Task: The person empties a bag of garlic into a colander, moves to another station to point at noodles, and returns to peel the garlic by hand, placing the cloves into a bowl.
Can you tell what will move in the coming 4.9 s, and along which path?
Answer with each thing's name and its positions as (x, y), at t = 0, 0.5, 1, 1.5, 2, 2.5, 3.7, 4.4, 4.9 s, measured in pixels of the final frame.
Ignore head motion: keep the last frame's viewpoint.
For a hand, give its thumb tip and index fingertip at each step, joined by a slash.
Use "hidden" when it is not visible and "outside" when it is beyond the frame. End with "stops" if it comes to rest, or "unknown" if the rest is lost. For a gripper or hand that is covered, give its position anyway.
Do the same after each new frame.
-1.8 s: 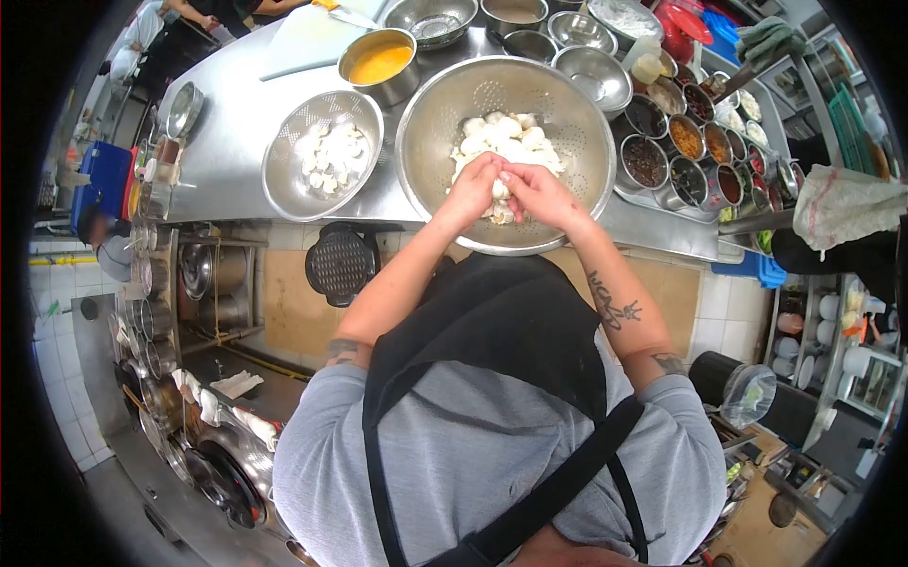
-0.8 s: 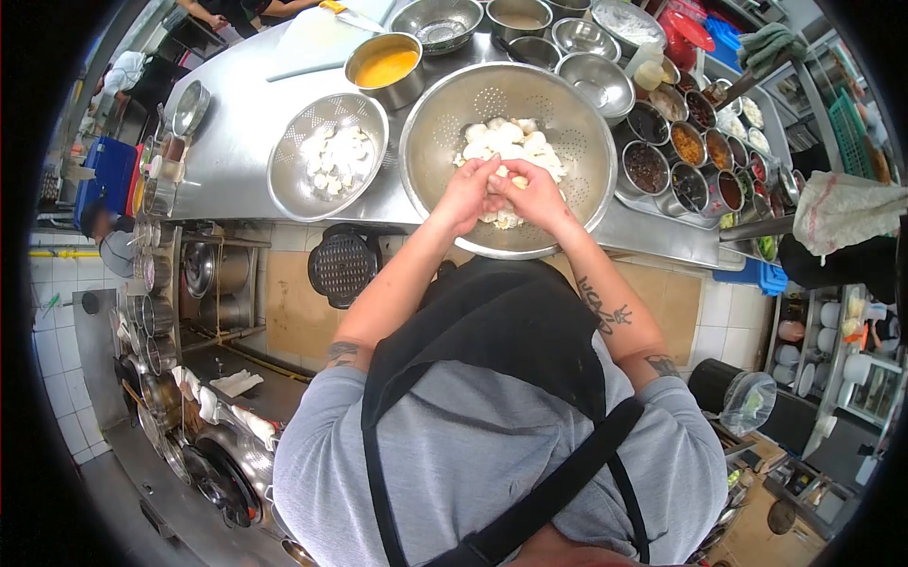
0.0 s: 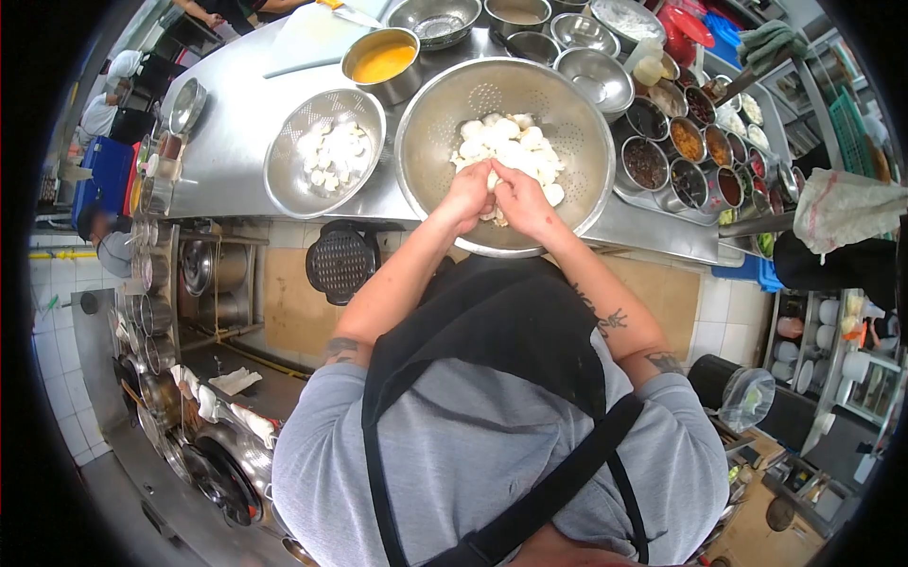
partly peeled garlic cluster: (492, 180) (496, 183) (497, 183) (498, 178) (501, 176) (469, 170) (497, 170) stops
left hand: (488, 162)/(504, 170) (495, 166)/(502, 176) (492, 166)/(499, 176) (494, 161)/(500, 172) (492, 160)/(501, 171) (458, 154)/(475, 155) (491, 153)/(495, 167) (488, 158)/(497, 168) (487, 156)/(502, 163)
right hand: (502, 184)/(494, 160) (497, 192)/(490, 179) (497, 193)/(491, 182) (500, 185)/(497, 175) (507, 173)/(498, 164) (524, 133)/(501, 135) (507, 166)/(505, 164) (499, 171)/(499, 167) (501, 169)/(497, 165)

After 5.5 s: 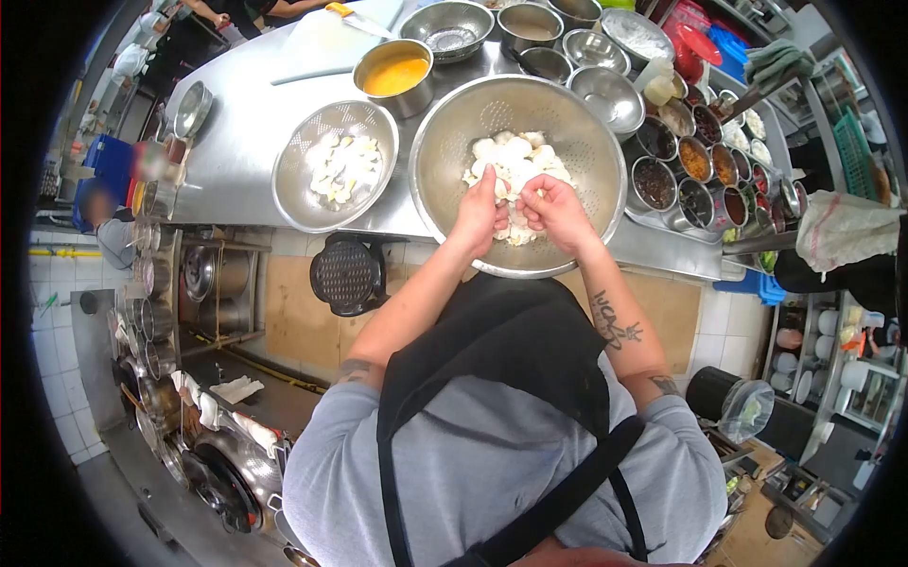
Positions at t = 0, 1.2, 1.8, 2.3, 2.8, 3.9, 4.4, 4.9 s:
partly peeled garlic cluster: (501, 190) (514, 197) (523, 205) (526, 202) (541, 203) (516, 190) (527, 192) (526, 185)
left hand: (489, 170)/(508, 187) (504, 182)/(522, 187) (518, 190)/(531, 200) (524, 193)/(532, 208) (540, 199)/(547, 207) (505, 183)/(520, 180) (535, 193)/(521, 194) (521, 175)/(522, 186)
right hand: (524, 193)/(522, 192) (523, 197)/(528, 192) (527, 203)/(528, 199) (525, 209)/(522, 188) (537, 215)/(535, 183) (529, 190)/(535, 175) (531, 201)/(530, 183) (532, 176)/(528, 192)

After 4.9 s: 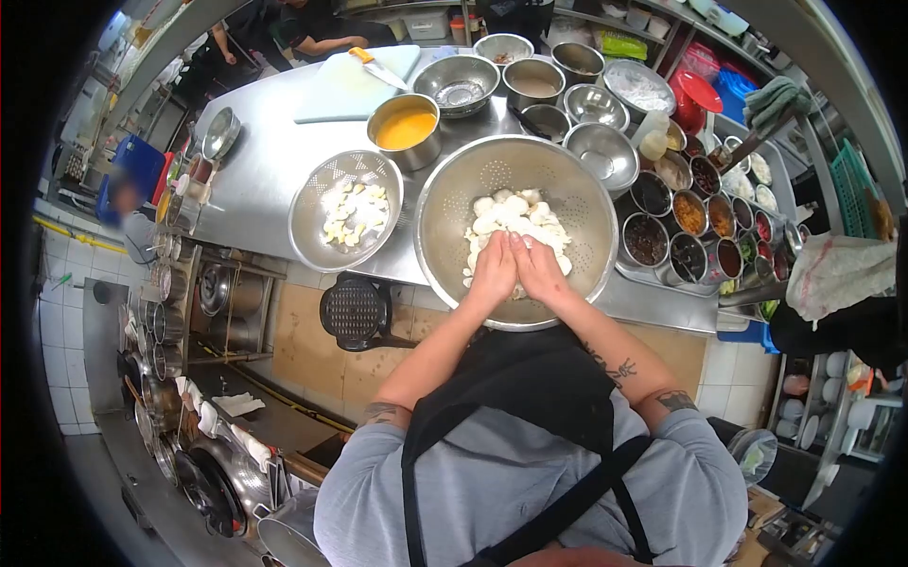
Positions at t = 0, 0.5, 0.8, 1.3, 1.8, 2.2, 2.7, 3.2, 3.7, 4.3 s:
partly peeled garlic cluster: (514, 244) (520, 251) (520, 244) (523, 257) (537, 256) (528, 262) (527, 250) (420, 205) hidden hidden
left hand: (509, 234)/(511, 244) (510, 232)/(521, 252) (508, 227)/(521, 243) (517, 238)/(530, 253) (535, 253)/(541, 252) (530, 261)/(530, 258) (522, 242)/(536, 241) (412, 192)/(421, 188) (431, 198)/(424, 187) (521, 276)/(517, 251)
right hand: (519, 236)/(517, 249) (529, 244)/(521, 259) (540, 247)/(548, 235) (530, 266)/(527, 246) (537, 264)/(540, 256) (533, 272)/(533, 252) (542, 247)/(540, 235) (552, 247)/(550, 232) (556, 246)/(554, 238) (542, 259)/(541, 249)

